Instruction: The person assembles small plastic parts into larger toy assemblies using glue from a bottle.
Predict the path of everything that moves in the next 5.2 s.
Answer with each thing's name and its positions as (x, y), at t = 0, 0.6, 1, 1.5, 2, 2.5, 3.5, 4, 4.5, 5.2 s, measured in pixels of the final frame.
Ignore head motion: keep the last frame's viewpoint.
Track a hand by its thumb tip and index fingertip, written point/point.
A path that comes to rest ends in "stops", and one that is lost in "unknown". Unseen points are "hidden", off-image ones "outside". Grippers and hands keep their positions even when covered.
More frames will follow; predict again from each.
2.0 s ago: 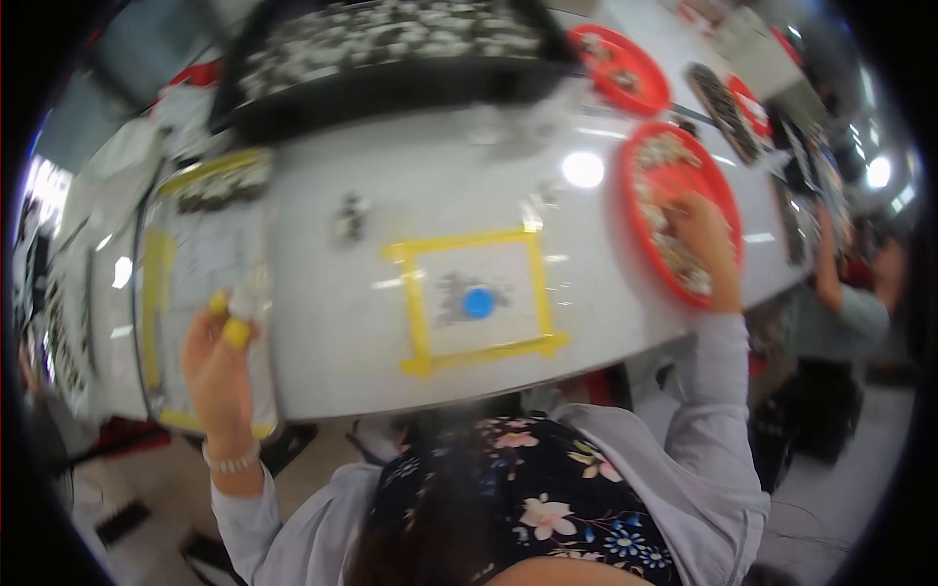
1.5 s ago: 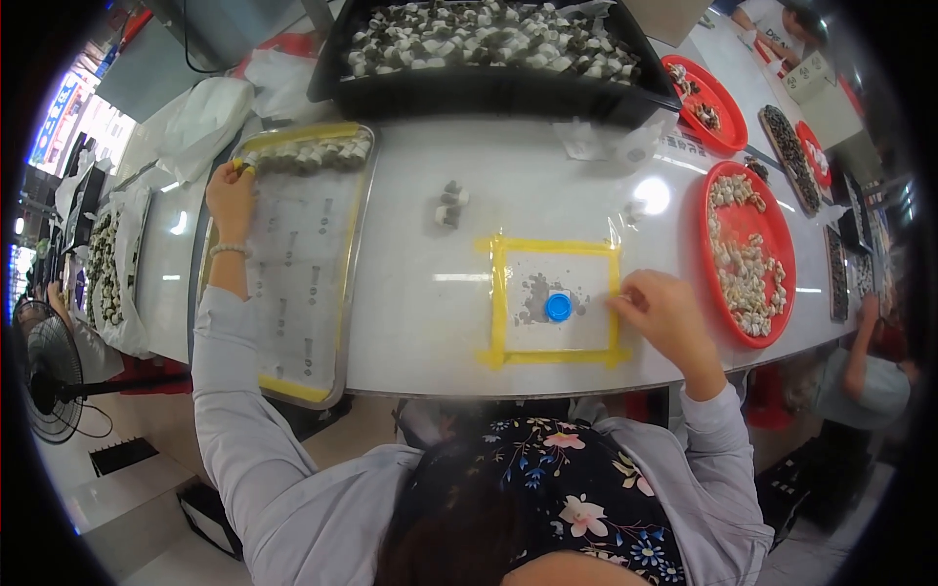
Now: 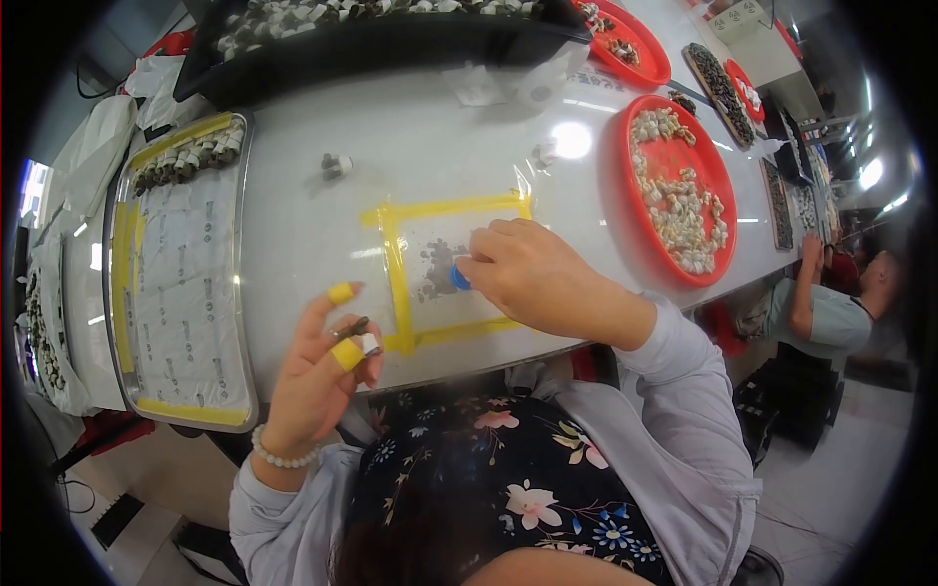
olive and white toy body: (362, 338) (425, 320) (438, 314) (443, 322) (444, 322) (161, 262) (131, 189) stops
small white toy head: hidden (479, 265) (479, 273) (459, 311) (471, 314) (293, 243) (137, 174) (140, 169) (138, 172) (134, 177)
olive and white toy body: (337, 166) (337, 166) (337, 166) (337, 166) (337, 166) (337, 166) (337, 166) (337, 166) (337, 166) (377, 252)
small white toy head: hidden hidden hidden hidden hidden hidden (516, 250) (519, 252) (517, 254) (467, 270)
left hand: (359, 349)/(360, 310) (422, 331)/(423, 294) (430, 325)/(441, 304) (435, 322)/(447, 309) (442, 327)/(448, 317) (163, 260)/(165, 246) (136, 184)/(126, 185) (140, 181)/(129, 180) (183, 161)/(168, 143) (332, 234)/(347, 227)
right hand: (488, 281)/(482, 273) (493, 275)/(479, 249) (489, 287)/(477, 259) (479, 324)/(456, 297) (494, 325)/(472, 302) (671, 186)/(666, 173) (524, 256)/(519, 238) (530, 262)/(519, 233) (531, 265)/(523, 240) (484, 285)/(474, 265)

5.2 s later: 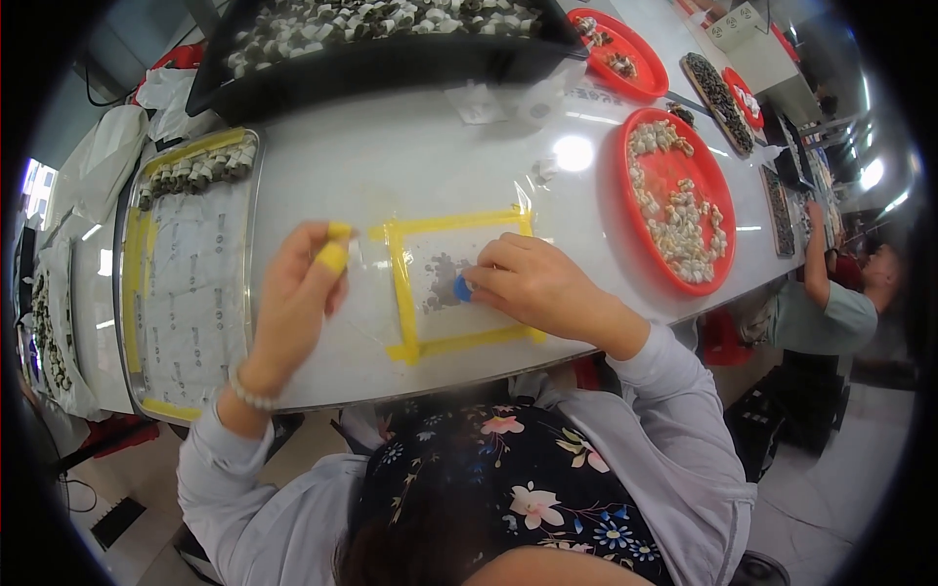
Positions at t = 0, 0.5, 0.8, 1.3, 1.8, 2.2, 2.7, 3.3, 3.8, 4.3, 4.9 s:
olive and white toy body: (380, 266) (414, 329) (440, 315) (448, 322) (455, 324) (280, 287) (227, 215) (228, 203) hidden hidden hidden
small white toy head: (467, 283) (472, 282) (482, 281) (464, 310) (466, 313) (296, 267) (237, 195) (231, 189) hidden hidden hidden
left hand: (337, 249)/(351, 242) (410, 340)/(414, 321) (434, 330)/(432, 303) (438, 339)/(437, 312) (446, 338)/(446, 317) (291, 308)/(271, 280) (236, 223)/(224, 209) (272, 66)/(256, 23) (328, 72)/(316, 23) (338, 68)/(332, 21) (335, 43)/(326, 20)
right hand: (484, 297)/(474, 277) (486, 293)/(473, 275) (490, 288)/(476, 271) (473, 319)/(453, 294) (476, 322)/(457, 301) (526, 247)/(513, 214) (518, 238)/(506, 212) (479, 97)/(471, 35) (386, 69)/(395, 15) (375, 67)/(391, 12) (348, 12)/(390, 17)

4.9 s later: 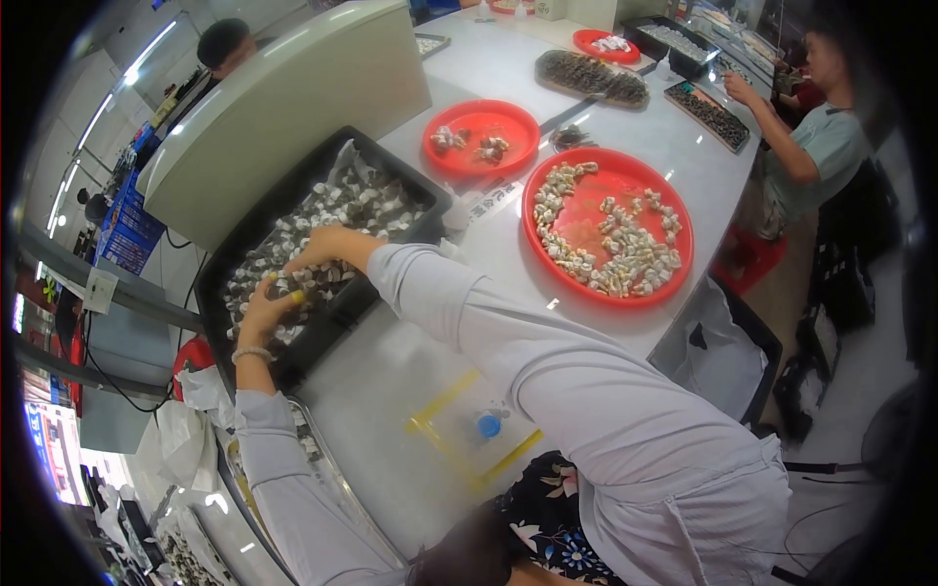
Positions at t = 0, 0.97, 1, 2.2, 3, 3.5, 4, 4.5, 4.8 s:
bunch of olive and white toy bodies: (311, 281) (311, 284) (308, 285) (314, 283) (303, 256) (308, 316) (374, 382) (375, 390) (372, 395)
left hand: (297, 297)/(277, 275) (276, 271)/(287, 271) (277, 269)/(289, 271) (281, 259)/(296, 262) (264, 224)/(264, 221) (260, 295)/(253, 288) (324, 376)/(317, 365) (358, 409)/(340, 390) (391, 444)/(357, 428)
right hand: (286, 279)/(316, 249) (294, 261)/(321, 257) (294, 265)/(321, 261) (281, 257)/(301, 259) (273, 218)/(278, 220) (278, 294)/(279, 278) (336, 369)/(333, 345) (351, 390)/(342, 373) (413, 391)/(388, 374)

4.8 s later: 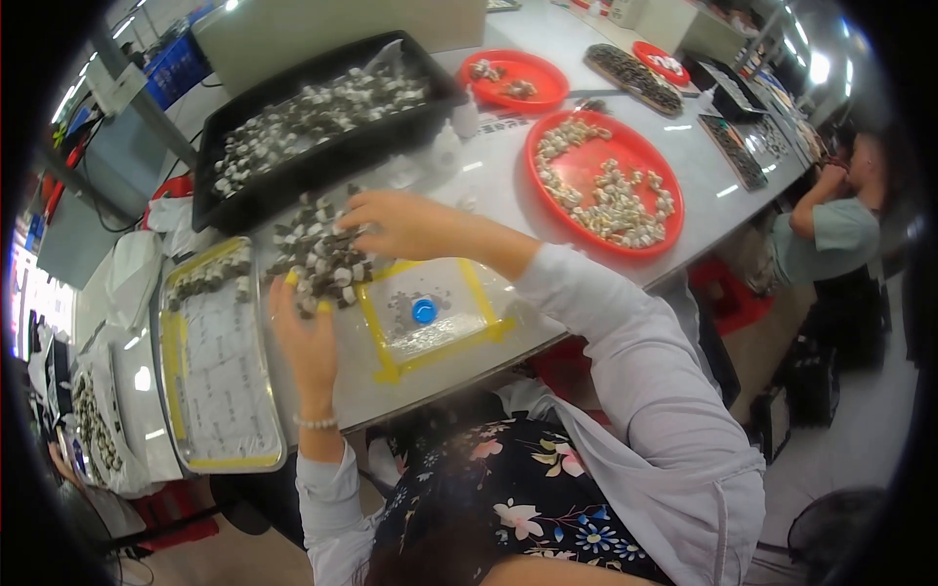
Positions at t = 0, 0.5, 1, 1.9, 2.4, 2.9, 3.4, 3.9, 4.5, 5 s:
olive and white toy body: hidden hidden (347, 312) (355, 339) (374, 341) (387, 333) (387, 337) (398, 336) (406, 336) (413, 336)
small white toy head: hidden hidden (476, 267) (465, 292) (470, 300) (429, 307) (428, 305) (427, 302) (415, 321) (421, 327)
left hand: (320, 307)/(294, 278) (365, 302)/(365, 268) (340, 336)/(343, 318) (368, 364)/(355, 336) (365, 346)/(380, 328) (383, 344)/(389, 327) (390, 352)/(389, 333) (404, 351)/(399, 332) (412, 352)/(406, 333) (419, 354)/(414, 338)
right hand: (363, 245)/(346, 225) (587, 198)/(579, 186) (488, 271)/(475, 257) (481, 300)/(465, 279) (488, 309)/(480, 291) (453, 314)/(433, 303) (444, 316)/(427, 308) (444, 309)/(428, 293) (434, 328)/(417, 310) (439, 334)/(416, 321)

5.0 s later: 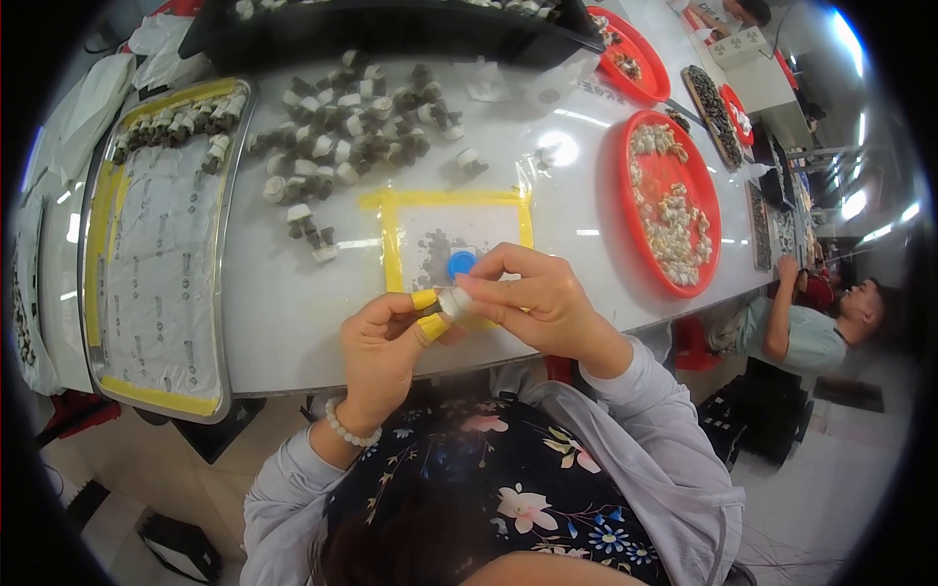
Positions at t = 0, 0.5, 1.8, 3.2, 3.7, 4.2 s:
olive and white toy body: (448, 303) (444, 305) (194, 165) stops
small white toy head: (465, 296) (460, 292) (200, 148) stops
olive and white toy body: (324, 246) (324, 246) (324, 246) (412, 310) (426, 301) (428, 307)
small white toy head: hidden hidden (502, 253) hidden (461, 288) (445, 299)
left hand: (438, 321)/(436, 297) (423, 326)/(413, 293) (190, 199)/(180, 168) (420, 330)/(410, 289) (431, 325)/(421, 282) (429, 330)/(422, 293)
right hand: (475, 306)/(456, 283) (641, 206)/(646, 185) (522, 265)/(513, 241) (478, 281)/(467, 267) (474, 299)/(461, 271) (461, 312)/(442, 284)

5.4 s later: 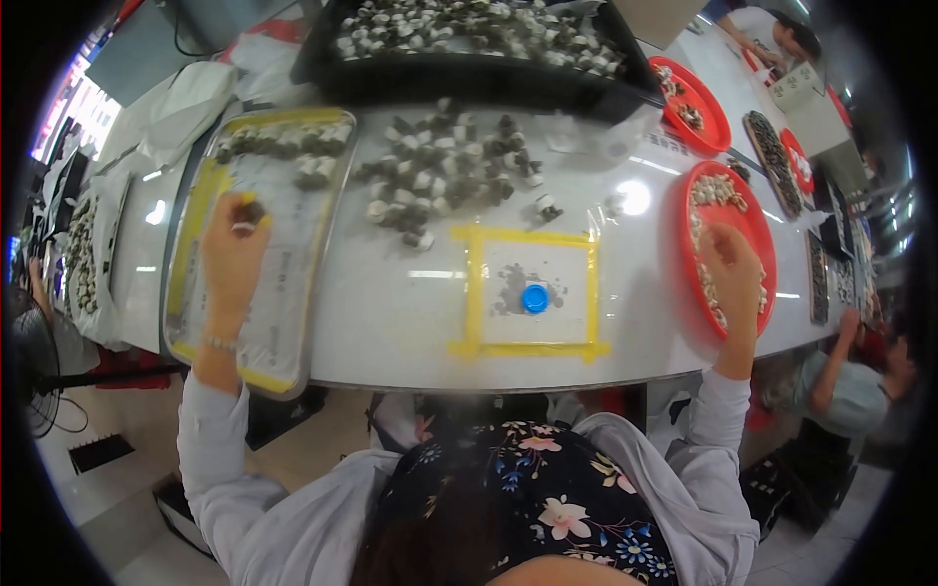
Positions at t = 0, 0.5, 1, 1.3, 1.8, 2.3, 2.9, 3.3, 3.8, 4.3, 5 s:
olive and white toy body: (248, 214) (281, 181) stops
olive and white toy body: (419, 239) (419, 239) (423, 275) (425, 297) (460, 332) (491, 337) (508, 326) (511, 333) (498, 329) (307, 297) (268, 188)
small white toy head: hidden (574, 293) (563, 293) (562, 294) (547, 297) (532, 299) (538, 315) (529, 323) (528, 322) (333, 278) (275, 172)
left hand: (261, 221)/(252, 203) (282, 194)/(276, 167) (422, 269)/(432, 239) (429, 314)/(440, 292) (464, 342)/(466, 310) (480, 332)/(489, 314) (502, 335)/(502, 311) (502, 343)/(502, 319) (506, 342)/(503, 322) (310, 308)/(303, 277) (265, 194)/(257, 176)
right hand: (705, 244)/(711, 231) (574, 307)/(583, 289) (579, 303)/(573, 286) (569, 304)/(566, 281) (546, 317)/(537, 297) (547, 312)/(539, 297) (546, 325)/(537, 299) (539, 335)/(529, 308) (541, 329)/(531, 306) (720, 249)/(723, 238) (576, 308)/(571, 285)

